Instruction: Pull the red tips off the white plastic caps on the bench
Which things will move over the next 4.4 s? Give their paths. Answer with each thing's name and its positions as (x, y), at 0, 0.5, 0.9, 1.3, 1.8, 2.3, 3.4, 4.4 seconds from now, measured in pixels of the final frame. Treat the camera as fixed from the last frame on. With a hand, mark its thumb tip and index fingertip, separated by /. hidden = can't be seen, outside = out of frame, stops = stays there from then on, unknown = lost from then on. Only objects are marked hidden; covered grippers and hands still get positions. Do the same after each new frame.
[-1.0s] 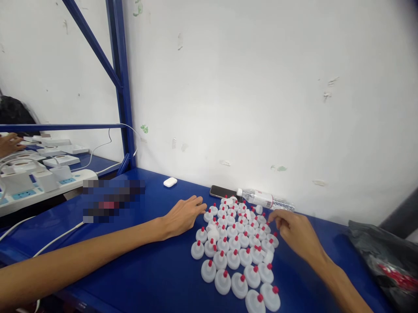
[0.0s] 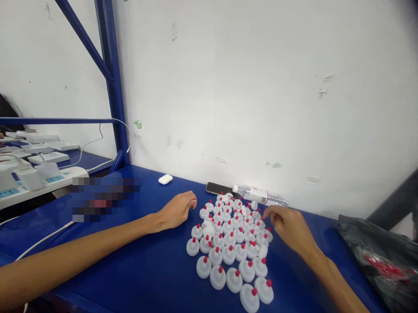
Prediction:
left hand: (199, 210)/(199, 204) (200, 213)/(199, 208) (200, 205)/(200, 199) (200, 209)/(200, 203) (198, 208)/(197, 203) (201, 212)/(200, 207) (202, 208)/(202, 202) (198, 202)/(198, 190)
right hand: (280, 222)/(266, 219) (280, 222)/(266, 219) (280, 223)/(266, 219) (280, 223)/(266, 219) (279, 222)/(266, 219) (279, 223)/(266, 220) (283, 217)/(267, 212) (195, 193)/(202, 207)

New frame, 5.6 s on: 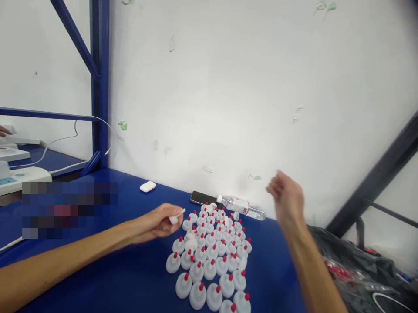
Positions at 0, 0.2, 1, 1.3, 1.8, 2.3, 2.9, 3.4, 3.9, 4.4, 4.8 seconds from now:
white plastic cap: (175, 217) (176, 208) (177, 219) stops
white plastic cap: hidden hidden (241, 233) (244, 218) (194, 219) (186, 228) (177, 208) (175, 225) (179, 231) stops
white plastic cap: hidden hidden hidden hidden hidden hidden hidden hidden (256, 258) (254, 252) (213, 220)
left hand: (185, 209)/(183, 220) (184, 203)/(184, 206) (186, 225)/(189, 215) (186, 216)/(189, 203) (196, 227)/(195, 217) (195, 234)/(186, 235) (185, 214)/(181, 219) (183, 231)/(180, 226) (184, 232)/(182, 226) (184, 222)/(181, 219) (185, 236)/(193, 216)

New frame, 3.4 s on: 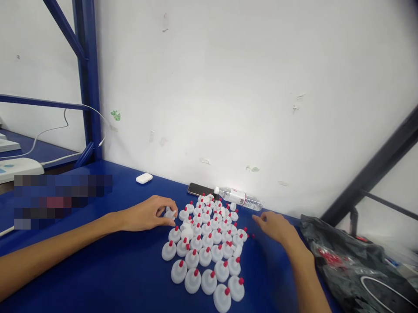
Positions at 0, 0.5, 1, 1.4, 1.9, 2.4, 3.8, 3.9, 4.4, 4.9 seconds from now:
white plastic cap: hidden (251, 245) (249, 239) (208, 209) (175, 222) (171, 199) (173, 209) stops
white plastic cap: hidden (242, 230) (242, 230) (242, 230) (242, 230) (242, 230) (215, 207) (199, 211) (178, 226) (174, 222)
left hand: (178, 221)/(176, 216) (179, 222)/(178, 216) (179, 211)/(177, 209) (180, 225)/(188, 206) (182, 228)/(187, 216) (179, 200)/(177, 202) (179, 216)/(183, 202) (183, 229)/(191, 204) (186, 235)/(191, 222) (187, 228)/(181, 235)
right hand: (253, 217)/(256, 219) (240, 222)/(249, 233) (248, 234)/(256, 235) (212, 210)/(212, 209) (186, 221)/(186, 231) (248, 195)/(245, 200) (220, 202)/(229, 218) (205, 207)/(212, 222) (188, 220)/(190, 235) (184, 222)/(192, 240)

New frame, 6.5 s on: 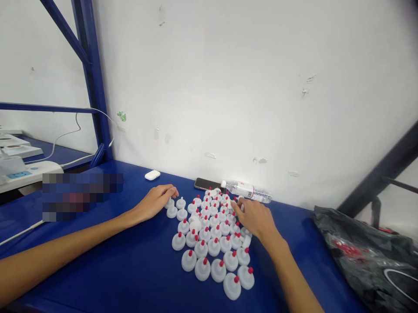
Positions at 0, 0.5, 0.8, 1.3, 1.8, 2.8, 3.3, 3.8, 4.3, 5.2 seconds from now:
white plastic cap: hidden (203, 205) (189, 209) (183, 219) (170, 186) (173, 198) stops
white plastic cap: hidden hidden hidden hidden hidden (243, 201) (193, 209) (188, 213) (167, 216) (165, 193)
left hand: (181, 196)/(179, 195) (189, 214)/(193, 196) (190, 215)/(194, 203) (191, 226)/(192, 219) (178, 186)/(178, 186) (180, 195)/(179, 194) (191, 222)/(196, 197) (188, 215)/(194, 200) (184, 215)/(175, 220) (176, 193)/(175, 191)
right hand: (234, 207)/(241, 208) (212, 199)/(211, 206) (198, 210)/(197, 214) (192, 216)/(203, 231) (248, 195)/(257, 210) (246, 199)/(251, 204) (202, 206)/(207, 219) (194, 215)/(203, 227) (230, 191)/(229, 210) (232, 206)/(236, 207)

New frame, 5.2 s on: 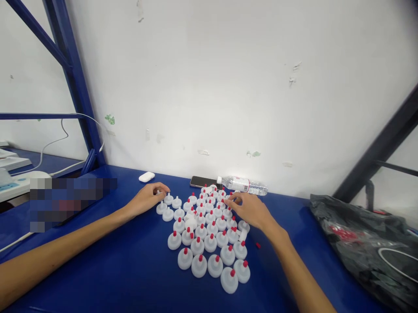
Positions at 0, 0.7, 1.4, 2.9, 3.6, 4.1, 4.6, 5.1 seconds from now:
white plastic cap: hidden (235, 195) (187, 216) (179, 220) (157, 181) (164, 192) (165, 196) hidden
white plastic cap: hidden hidden hidden hidden (230, 199) (230, 199) (231, 199) (181, 209)
left hand: (170, 192)/(169, 191) (171, 188)/(171, 181) (183, 221)/(191, 206) (186, 226)/(184, 222) (165, 179)/(164, 179) (168, 189)/(167, 188) (171, 189)/(170, 186) (183, 215)/(188, 199)
right hand: (228, 201)/(231, 202) (235, 193)/(236, 191) (189, 208)/(184, 210) (184, 216)/(197, 233) (236, 200)/(241, 202) (232, 199)/(231, 189) (232, 194)/(233, 190) (188, 208)/(189, 209)

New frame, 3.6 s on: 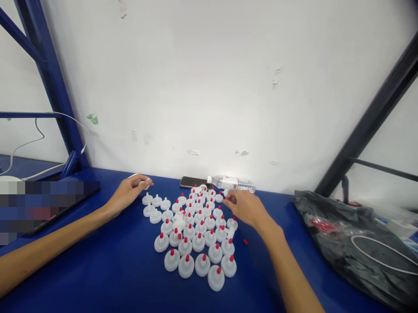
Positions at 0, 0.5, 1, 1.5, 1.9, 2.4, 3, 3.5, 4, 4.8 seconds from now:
white plastic cap: (145, 183) (152, 194) (153, 198) hidden hidden hidden hidden hidden hidden hidden
white plastic cap: (219, 198) (219, 198) (220, 199) (168, 210) (171, 216) (165, 217) (161, 196) (156, 205) (154, 203) (157, 208)
white plastic cap: hidden hidden hidden hidden hidden hidden hidden (216, 211) (213, 201) (171, 218)
left hand: (153, 181)/(153, 181) (157, 191)/(156, 190) (159, 191)/(159, 188) (170, 217)/(175, 200) (172, 223)/(176, 209) (173, 222)/(164, 225) (167, 198)/(166, 191) (168, 208)/(165, 205) (167, 204)/(164, 202) (174, 227)/(170, 222)
right hand: (225, 200)/(230, 201) (221, 198)/(220, 189) (221, 194)/(222, 190) (175, 209)/(176, 210) (179, 216)/(183, 219) (197, 207)/(184, 211) (222, 202)/(226, 199) (214, 205)/(218, 208) (217, 197)/(216, 200) (183, 217)/(180, 222)

